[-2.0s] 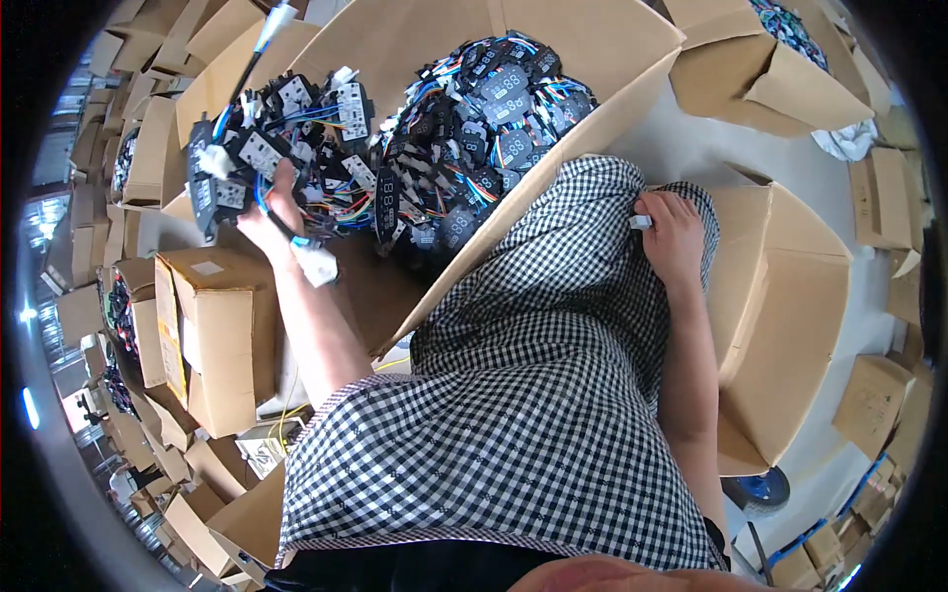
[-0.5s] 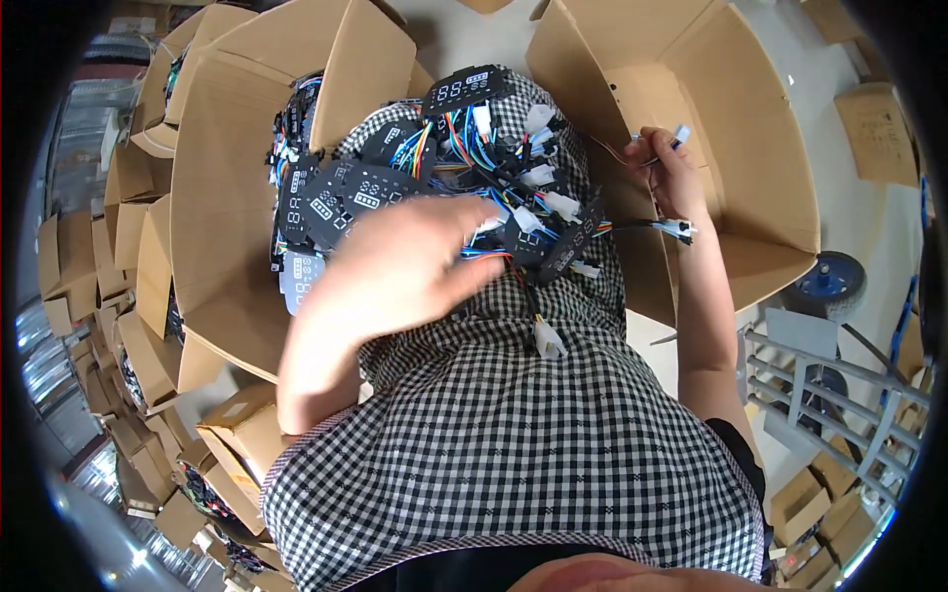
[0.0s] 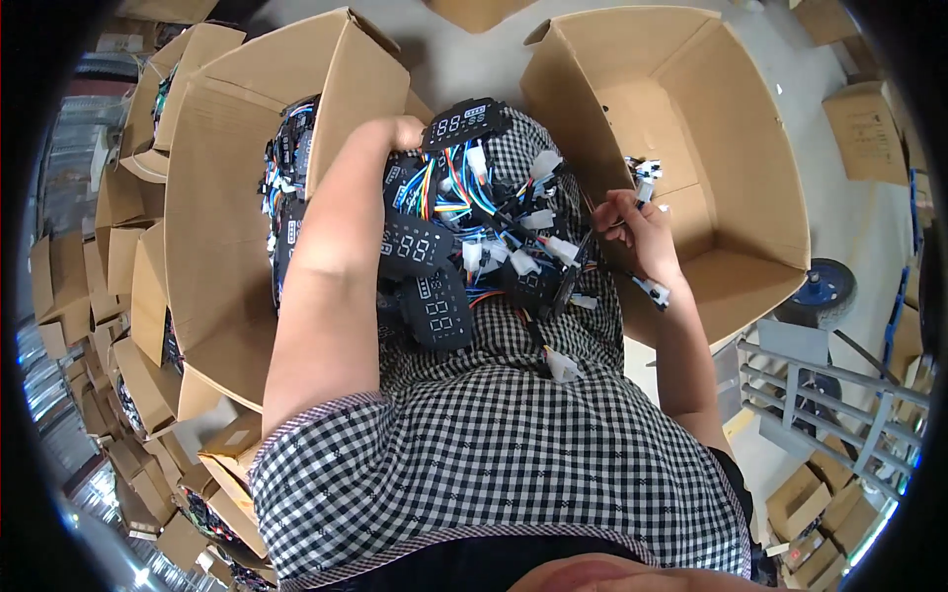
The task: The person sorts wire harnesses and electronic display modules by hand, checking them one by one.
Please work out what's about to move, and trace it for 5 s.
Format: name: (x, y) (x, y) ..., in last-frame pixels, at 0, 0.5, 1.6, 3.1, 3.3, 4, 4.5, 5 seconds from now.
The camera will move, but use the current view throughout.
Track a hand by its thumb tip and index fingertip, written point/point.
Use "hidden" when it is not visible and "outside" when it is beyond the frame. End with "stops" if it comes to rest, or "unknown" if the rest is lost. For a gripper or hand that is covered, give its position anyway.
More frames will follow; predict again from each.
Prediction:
white test plug on thin wires: (644, 191) (552, 235) (576, 161) (543, 109) (548, 118) (554, 135) (613, 65) (512, 129)
black display module with coloured wires: (401, 175) (324, 90) (432, 203) (439, 210) (436, 208) (432, 201) (411, 302) (299, 167)
left hand: (434, 143)/(428, 137) (312, 86)/(310, 66) (335, 182)/(309, 137) (492, 112)/(495, 104) (506, 107)/(512, 110) (514, 132)/(519, 132) (201, 65)/(319, 31) (435, 144)/(422, 137)
right hand: (627, 194)/(607, 195) (550, 236)/(533, 212) (551, 169)/(544, 150) (557, 126)/(552, 127) (561, 133)/(564, 128) (575, 149)/(574, 144) (631, 73)/(611, 84) (521, 134)/(527, 157)

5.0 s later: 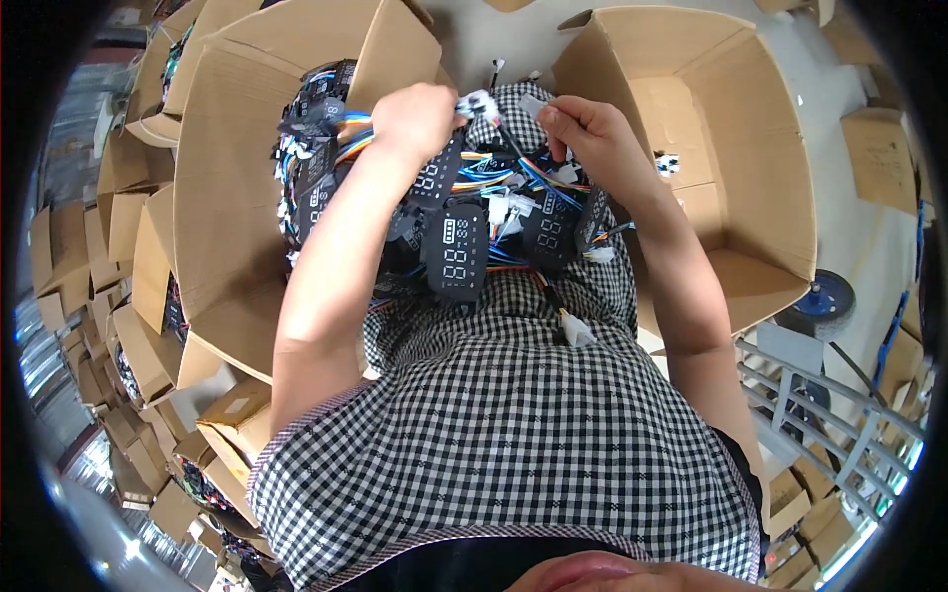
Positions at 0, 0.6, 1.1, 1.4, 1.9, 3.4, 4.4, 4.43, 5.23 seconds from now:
white test plug on thin wires: (533, 107) (473, 116) (513, 204) (518, 195) (603, 130) (540, 158) (658, 145) (657, 145) (621, 149)
black display module with coloured wires: (307, 136) (310, 160) (344, 116) (367, 102) (336, 112) hidden (668, 123) (674, 120) hidden
black display module with coloured wires: (434, 175) (389, 126) (290, 183) (306, 169) (378, 159) hidden hidden hidden hidden
black display module with coloured wires: (591, 222) (591, 222) (591, 222) (591, 222) (591, 222) (666, 222) (756, 218) (746, 205) hidden
left hand: (450, 117)/(437, 109) (427, 171)/(434, 142) (464, 200)/(463, 195) (467, 197)/(471, 189) (513, 121)/(476, 106) (517, 169)/(528, 147) (676, 41)/(679, 13) (678, 47)/(680, 18) (572, 150)/(576, 141)
right hand: (543, 113)/(547, 136) (490, 135)/(505, 163) (520, 206)/(528, 208) (528, 206)/(533, 209) (607, 141)/(596, 152) (562, 162)/(568, 156) (658, 150)/(649, 168) (652, 155)/(642, 173) (625, 158)/(615, 171)

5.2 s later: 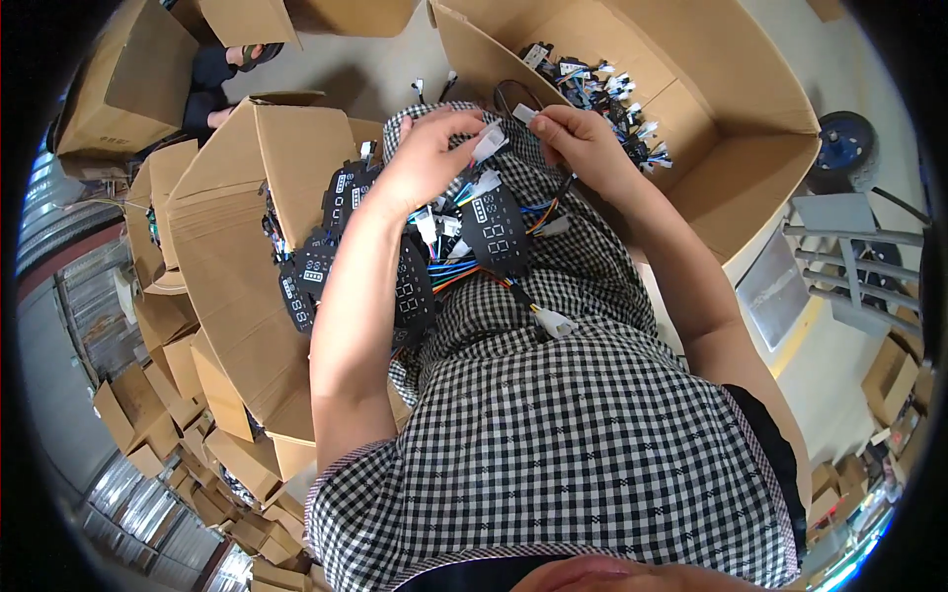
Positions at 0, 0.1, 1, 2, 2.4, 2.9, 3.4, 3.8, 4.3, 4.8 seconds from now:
white test plug on thin wires: (524, 114) (527, 107) (530, 228) (511, 183) (462, 155) (475, 173) (480, 174) (476, 177) (408, 112) (404, 157)
black display module with coloured wires: (350, 195) (357, 199) (369, 194) (343, 172) (338, 175) (326, 184) (307, 121) hidden hidden hidden
black display module with coloured wires: hidden hidden (336, 205) (336, 205) (337, 214) (335, 209) (272, 178) hidden hidden hidden
left hand: (480, 144)/(483, 131) (477, 151)/(480, 132) (517, 244)/(510, 220) (442, 186)/(456, 159) (415, 165)/(415, 163) (450, 184)/(438, 157) (167, 200)/(156, 196) (369, 159)/(370, 149) (358, 169)/(363, 149) (375, 177)/(376, 164)
right hand: (532, 122)/(534, 138) (537, 113)/(534, 137) (539, 222)/(561, 244) (521, 194)/(521, 214) (487, 160)/(492, 158) (499, 172)/(502, 172) (499, 182)/(505, 172) (502, 182)/(503, 178) (439, 117)/(433, 111) (412, 154)/(435, 167)

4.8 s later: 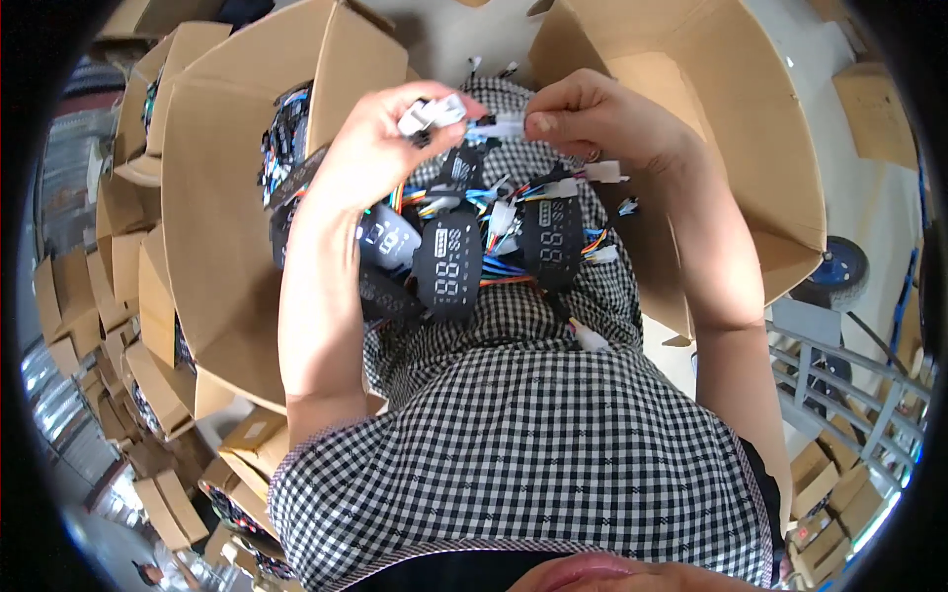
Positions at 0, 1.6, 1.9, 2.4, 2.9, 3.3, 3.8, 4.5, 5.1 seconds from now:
white test plug on thin wires: (511, 126) (606, 143) (666, 131) (614, 209) (674, 251) (622, 207) (651, 225) (622, 238) (616, 241)
black display module with coloured wires: (449, 265) (449, 265) (464, 274) (439, 235) (439, 235) hidden hidden hidden hidden
black display module with coloured wires: (551, 241) (551, 241) (551, 241) (551, 241) (592, 230) (442, 210) (431, 207) (443, 214) (426, 213)
left hand: (466, 131)/(472, 118) (595, 138)/(600, 100) (456, 265)/(464, 219) (553, 275)/(557, 259) (572, 283)/(585, 224) (450, 265)/(447, 232) (586, 242)/(592, 220) (593, 250)/(600, 226) (579, 253)/(586, 230)
right hand: (526, 127)/(533, 150) (615, 159)/(608, 170) (668, 146)/(645, 158) (618, 216)/(605, 222) (666, 255)/(646, 246) (624, 222)/(600, 210) (656, 235)/(636, 245) (641, 245)/(631, 263) (629, 244)/(624, 261)

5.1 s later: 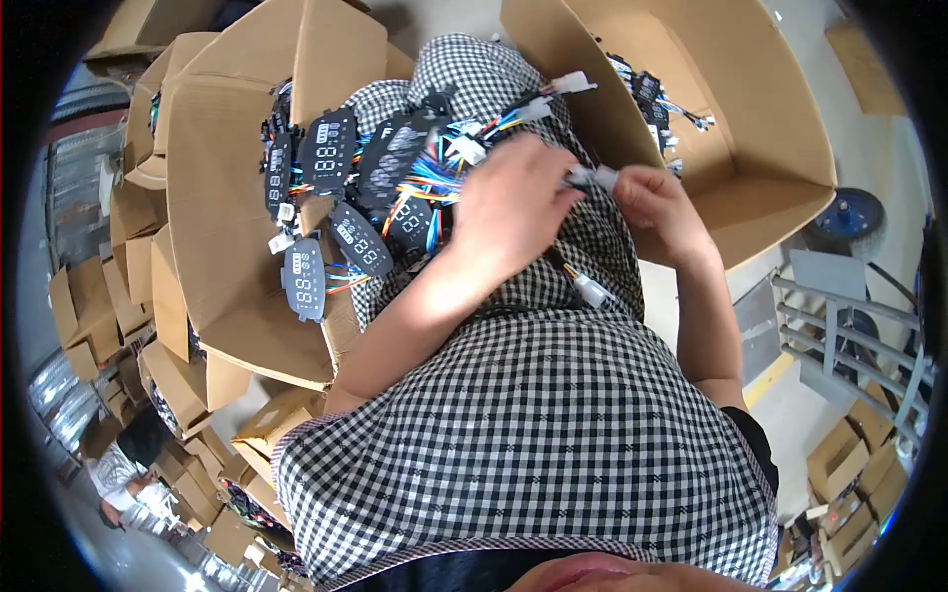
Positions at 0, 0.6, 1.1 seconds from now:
white test plug on thin wires: (604, 178) (592, 177) (578, 171)
left hand: (563, 190)/(565, 162) (517, 206)/(536, 177) (514, 191)/(548, 153)
right hand: (619, 179)/(617, 199) (602, 186)/(597, 206) (599, 170)/(595, 199)

